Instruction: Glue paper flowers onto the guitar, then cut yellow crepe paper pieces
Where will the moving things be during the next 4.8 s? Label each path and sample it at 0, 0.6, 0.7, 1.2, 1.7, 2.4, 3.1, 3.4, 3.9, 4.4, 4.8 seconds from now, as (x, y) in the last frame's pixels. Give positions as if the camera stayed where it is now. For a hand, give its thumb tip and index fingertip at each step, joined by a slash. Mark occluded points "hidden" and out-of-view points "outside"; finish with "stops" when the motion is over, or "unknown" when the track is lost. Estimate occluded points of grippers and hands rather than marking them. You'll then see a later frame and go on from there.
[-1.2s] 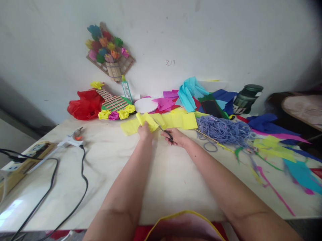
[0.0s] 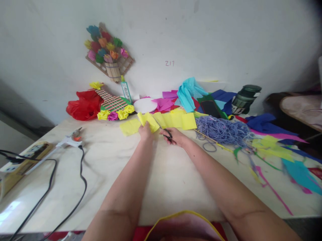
black-handled scissors: (165, 133) (165, 131) (165, 131) (165, 130) (164, 130) (164, 130) (161, 129) (164, 129) (163, 126) stops
right hand: (161, 130)/(161, 135) (160, 130)/(162, 135) (161, 130)/(162, 135) (161, 128)/(162, 133) (161, 128)/(164, 134) (159, 131)/(163, 129) (158, 133)/(163, 127) (161, 130)/(162, 132) (160, 124)/(162, 130) stops

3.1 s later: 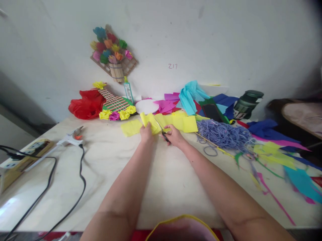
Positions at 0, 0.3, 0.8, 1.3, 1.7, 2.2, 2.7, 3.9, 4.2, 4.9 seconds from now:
right hand: (159, 135)/(164, 129) (162, 131)/(163, 133) (161, 126)/(163, 132) (160, 126)/(164, 131) (160, 126)/(163, 131) (160, 126)/(163, 131) (159, 126)/(164, 131) (159, 128)/(163, 131) (161, 126)/(164, 131) (161, 126)/(164, 131)

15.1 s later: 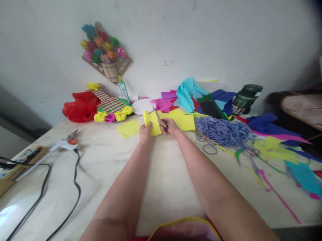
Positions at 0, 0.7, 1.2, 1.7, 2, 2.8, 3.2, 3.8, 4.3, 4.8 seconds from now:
black-handled scissors: (161, 121) (162, 121) (162, 120) (163, 119) (169, 115) (167, 124) (167, 130) stops
yellow crepe paper piece: (152, 123) (153, 123) (153, 123) (151, 122) (150, 122) (150, 122) (150, 121) (151, 122) (156, 123) (159, 121)
right hand: (158, 120)/(162, 124) (159, 119)/(163, 124) (158, 120)/(162, 123) (162, 118)/(162, 122) (165, 116)/(167, 118) (168, 127)/(171, 125) (159, 119)/(159, 124) (158, 123)/(157, 124) (159, 120)/(162, 124) (164, 115)/(166, 119)

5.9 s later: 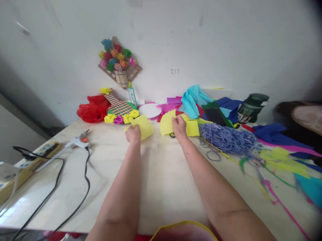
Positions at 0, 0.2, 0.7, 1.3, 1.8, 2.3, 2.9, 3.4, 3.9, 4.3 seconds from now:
yellow crepe paper piece: (168, 123) (170, 122) (169, 123) (163, 126) (165, 128) (165, 129) (164, 128) (164, 130) (163, 134) (164, 142)
yellow crepe paper piece: (143, 127) (137, 130) (131, 135) stops
left hand: (138, 125)/(138, 125) (128, 129)/(124, 128) (150, 120)/(155, 123) (157, 126)/(157, 126) (158, 127)/(158, 128) (157, 126)/(159, 127) (158, 126)/(159, 127) (158, 126)/(159, 126) (152, 123)/(156, 125) (158, 132)/(159, 133)
right hand: (173, 118)/(173, 120) (175, 117)/(175, 120) (175, 117)/(177, 119) (173, 118)/(172, 123) (171, 122)/(174, 126) (171, 125)/(177, 128) (170, 125)/(174, 128) (169, 127)/(173, 130) (168, 129)/(170, 131) (167, 135)/(168, 135)

